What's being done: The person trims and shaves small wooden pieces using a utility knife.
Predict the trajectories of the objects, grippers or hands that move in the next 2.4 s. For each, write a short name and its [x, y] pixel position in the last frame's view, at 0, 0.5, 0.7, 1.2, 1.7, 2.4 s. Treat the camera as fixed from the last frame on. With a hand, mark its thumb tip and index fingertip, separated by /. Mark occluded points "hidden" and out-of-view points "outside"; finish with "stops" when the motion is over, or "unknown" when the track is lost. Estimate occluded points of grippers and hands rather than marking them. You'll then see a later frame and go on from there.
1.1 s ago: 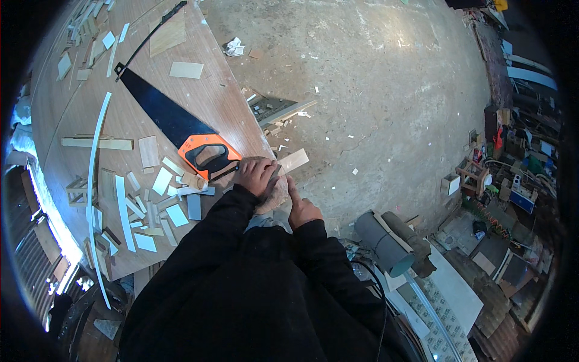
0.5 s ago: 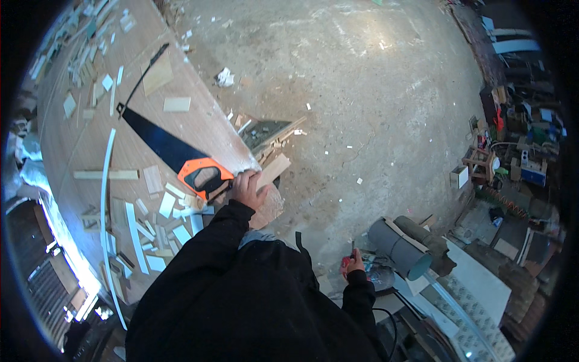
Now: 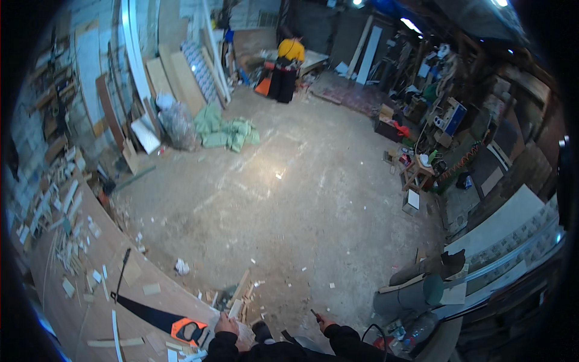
small pale wooden strip: [234, 310] [267, 316] [298, 323] [317, 338] [319, 342] [290, 349]
red utility knife: [318, 318] [292, 300] [310, 303] [331, 314] [327, 317] [337, 316]
left hand: [233, 320]/[226, 315] [262, 319]/[260, 316] [295, 327]/[291, 320] [313, 347]/[302, 336] [325, 352]/[310, 341] outside/[277, 361]
right hand: [317, 321]/[314, 312] [292, 308]/[290, 300] [303, 317]/[306, 310] [322, 330]/[331, 325] [319, 334]/[328, 328] [336, 327]/[334, 319]

